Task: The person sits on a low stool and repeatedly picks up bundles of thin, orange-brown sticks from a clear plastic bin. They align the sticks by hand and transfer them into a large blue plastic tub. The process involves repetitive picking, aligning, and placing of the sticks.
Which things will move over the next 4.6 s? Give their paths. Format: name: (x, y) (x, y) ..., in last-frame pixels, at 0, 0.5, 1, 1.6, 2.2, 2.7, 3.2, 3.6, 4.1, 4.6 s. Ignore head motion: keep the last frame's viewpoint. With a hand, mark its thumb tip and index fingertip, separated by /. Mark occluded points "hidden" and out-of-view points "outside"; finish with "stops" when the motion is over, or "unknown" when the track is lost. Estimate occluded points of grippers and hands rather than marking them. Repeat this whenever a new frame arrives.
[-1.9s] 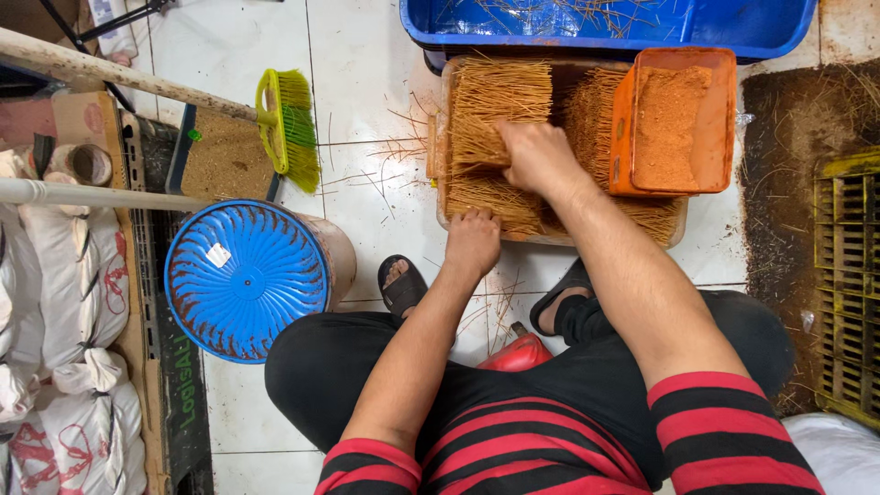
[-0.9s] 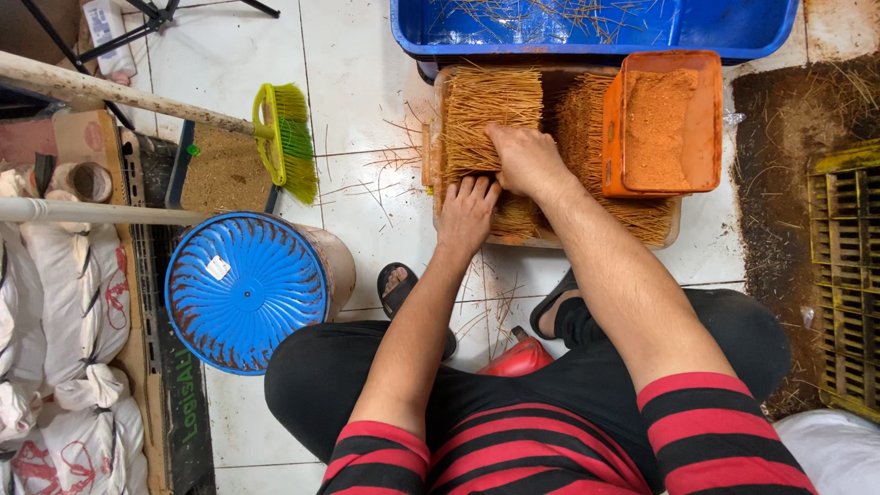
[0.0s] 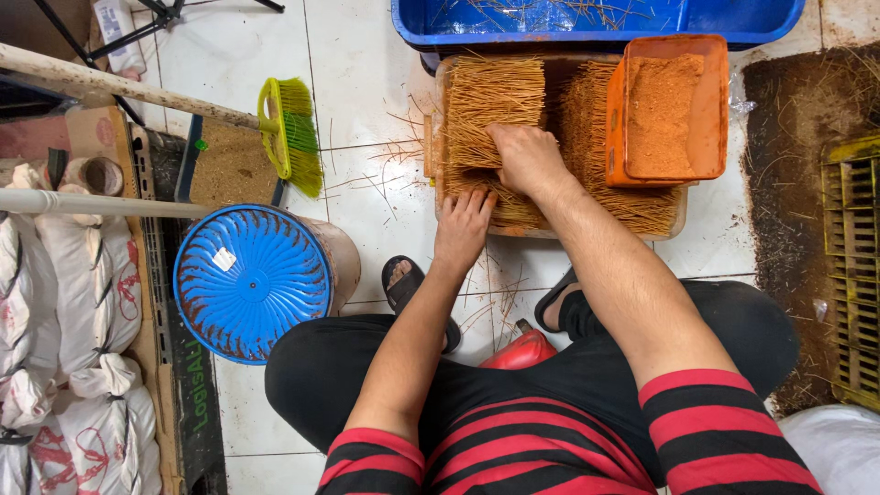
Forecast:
bundle of thin orange-brown sticks: (494, 117) (493, 123) (494, 133) stops
left hand: (484, 216)/(489, 199) (492, 239)/(497, 226) (493, 240)/(495, 224) (498, 239)/(498, 235) (503, 244)/(501, 226) (496, 241)/(496, 230) (504, 243)/(503, 227) stops
right hand: (510, 164)/(493, 130) (502, 167)/(487, 142) (503, 209)/(495, 173) (498, 204)/(506, 172) (506, 168)/(506, 163) (495, 211)/(499, 199) (502, 182)/(501, 177) (499, 164)/(505, 148) (487, 209)/(500, 148) (492, 190)/(489, 132)

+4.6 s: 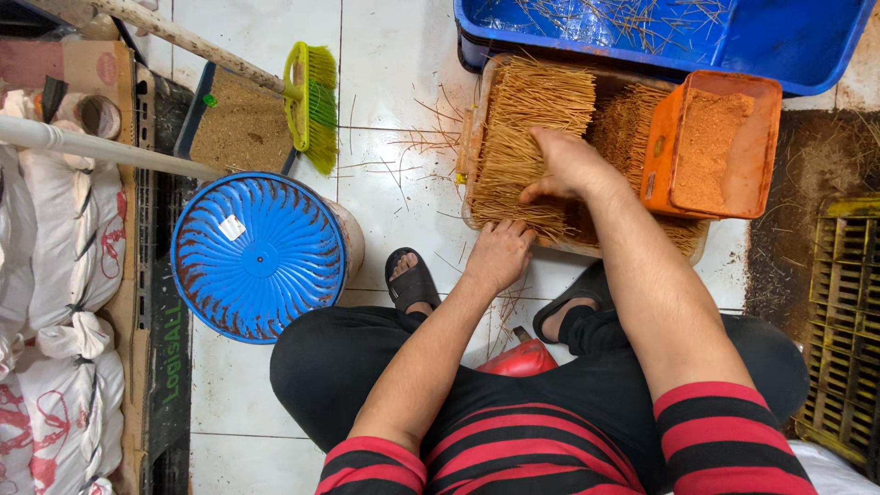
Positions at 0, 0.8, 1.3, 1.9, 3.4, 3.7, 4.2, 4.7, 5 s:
left hand: (526, 257)/(528, 238) (526, 259)/(526, 242) (527, 259)/(523, 244) (495, 151)/(478, 129) (483, 187)/(474, 164) (501, 229)/(497, 222) (518, 257)/(521, 236) (513, 254)/(515, 239) (513, 252)/(514, 240)
right hand: (526, 200)/(530, 140) (536, 182)/(534, 166) (553, 162)/(555, 156) (597, 140)/(585, 148) (507, 240)/(505, 228) (518, 229)/(521, 224) (537, 216)/(527, 207) (522, 234)/(530, 228) (524, 224)/(523, 218)

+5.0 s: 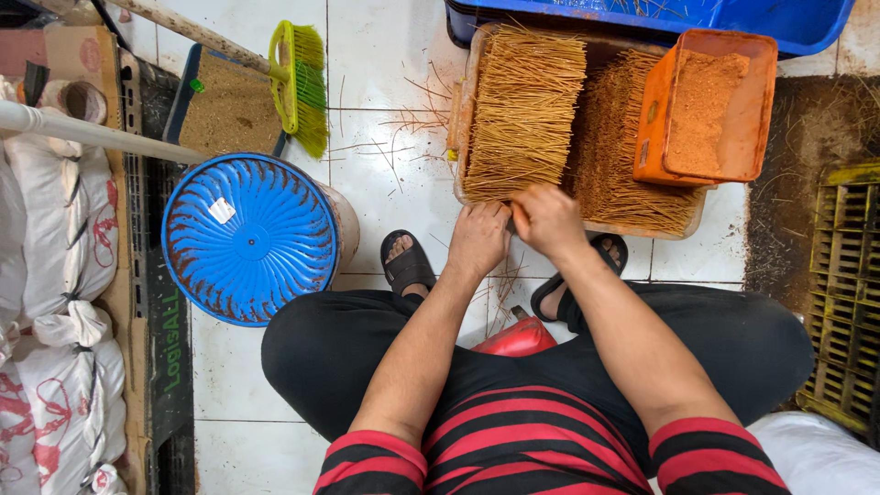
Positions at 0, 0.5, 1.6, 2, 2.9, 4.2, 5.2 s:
left hand: (505, 229)/(506, 217) (505, 233)/(509, 212) (486, 179)/(461, 149) (484, 154)/(456, 130) (484, 69)/(474, 48) (496, 40)/(493, 32) (476, 92)/(466, 79)
right hand: (515, 200)/(514, 194) (520, 170)/(514, 165) (490, 170)/(502, 133) (529, 123)/(532, 116) (527, 123)/(529, 115) (539, 53)/(551, 43) (589, 102)/(576, 118)

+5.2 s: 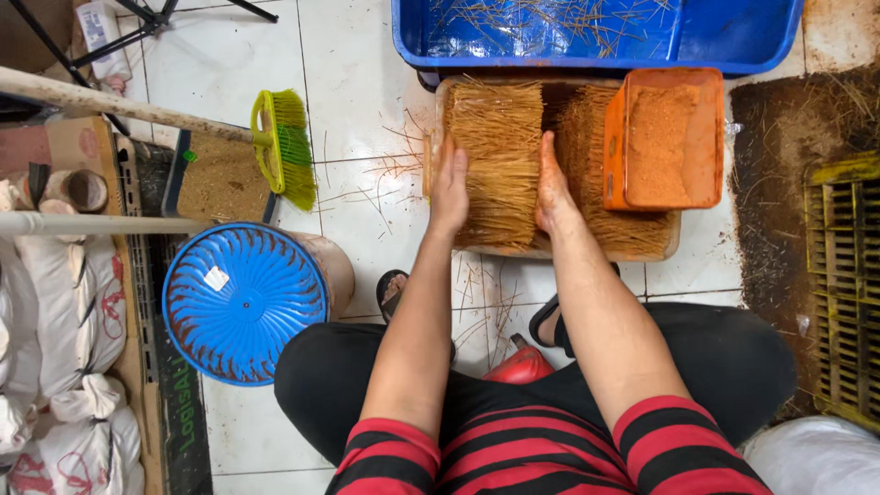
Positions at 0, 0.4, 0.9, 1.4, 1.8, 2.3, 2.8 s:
left hand: (448, 144)/(440, 129) (445, 174)/(434, 154) (419, 226)/(426, 221) (454, 223)/(433, 207) (453, 225)/(430, 204) (467, 223)/(441, 202) (516, 223)/(487, 188)
right hand: (559, 137)/(552, 147) (561, 170)/(553, 176) (541, 192)/(555, 187) (483, 254)/(480, 242) (483, 229)/(487, 210) (461, 210)/(465, 168) (496, 118)/(508, 89)

